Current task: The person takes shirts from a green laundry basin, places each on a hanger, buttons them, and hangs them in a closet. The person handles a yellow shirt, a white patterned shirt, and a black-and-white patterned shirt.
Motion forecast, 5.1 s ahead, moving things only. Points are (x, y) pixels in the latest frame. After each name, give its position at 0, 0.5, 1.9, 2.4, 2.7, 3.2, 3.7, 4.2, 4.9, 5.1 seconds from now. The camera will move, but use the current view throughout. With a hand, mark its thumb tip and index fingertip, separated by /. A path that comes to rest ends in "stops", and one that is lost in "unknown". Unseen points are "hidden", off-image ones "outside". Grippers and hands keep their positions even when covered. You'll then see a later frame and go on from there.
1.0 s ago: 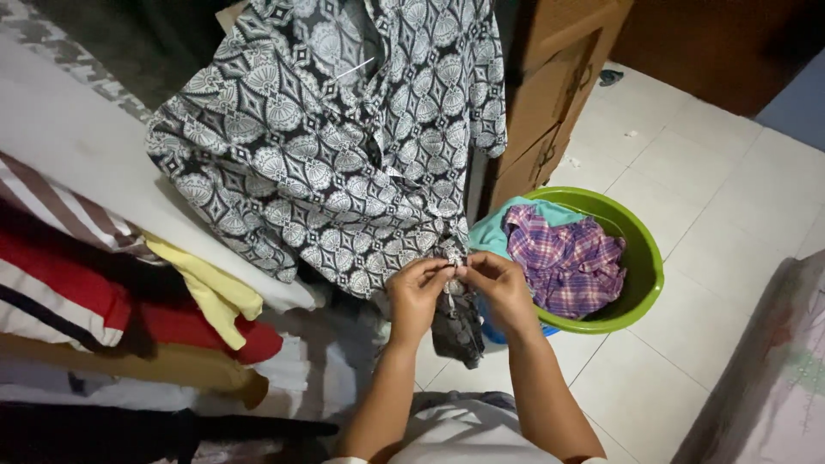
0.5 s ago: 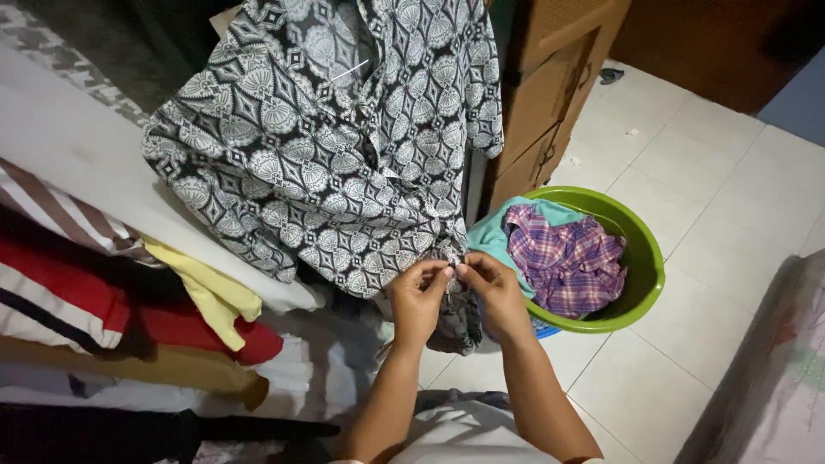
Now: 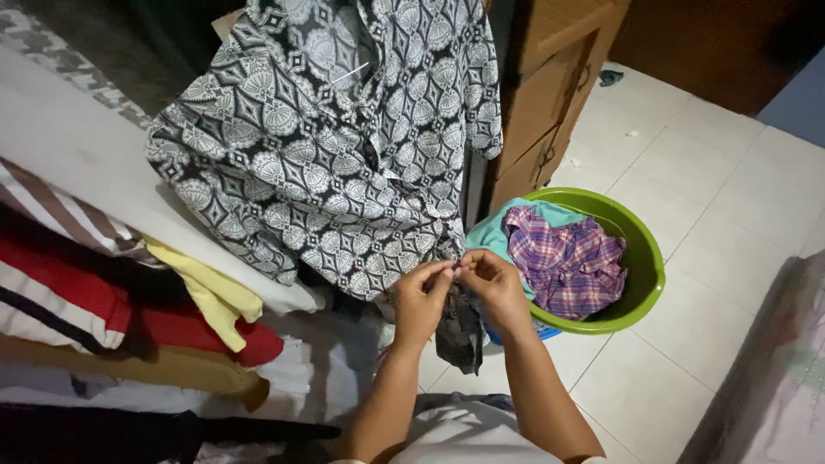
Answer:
left hand: (451, 271)/(452, 262) (439, 254)/(435, 242) (442, 265)/(438, 258) (448, 268)/(442, 262) (446, 268)/(441, 263) (445, 273)/(451, 265) (453, 274)/(452, 272) (442, 261)/(443, 261) (421, 234)/(413, 206) (404, 216)/(402, 185)
right hand: (460, 273)/(460, 265) (448, 276)/(456, 261) (491, 256)/(496, 254) (460, 270)/(461, 265) (467, 271)/(461, 267) (468, 271)/(467, 272) (468, 276)/(467, 275) (469, 276)/(468, 269) (433, 237)/(434, 206) (417, 212)/(417, 177)

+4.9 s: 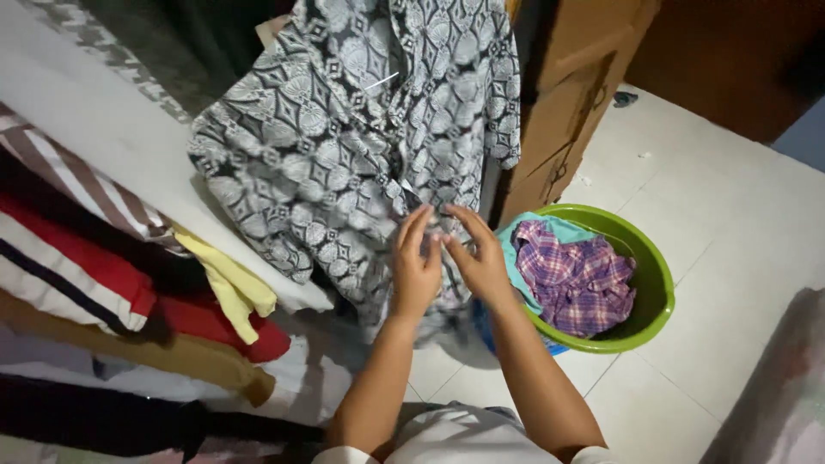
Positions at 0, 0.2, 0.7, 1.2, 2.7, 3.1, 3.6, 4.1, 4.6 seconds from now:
black-and-white patterned shirt: (384, 168) (375, 171) (367, 171) (376, 169) (310, 248) (192, 285) (33, 223) (68, 168) (111, 168)
thin wire hanger: (380, 81) (380, 81) (380, 81) outside outside outside outside outside hidden
bunch of white, striped and red garments: (113, 219) (113, 219) (113, 219) (113, 219) (113, 219) (113, 219) outside outside outside
left hand: (435, 235)/(429, 208) (420, 217)/(419, 187) (325, 86)/(301, 50) outside/(275, 6) (196, 42)/(179, 29) outside outside outside outside
right hand: (446, 239)/(449, 210) (433, 214)/(434, 181) (394, 77)/(412, 31) outside (252, 192)/(226, 109) (1, 149)/outside outside outside outside

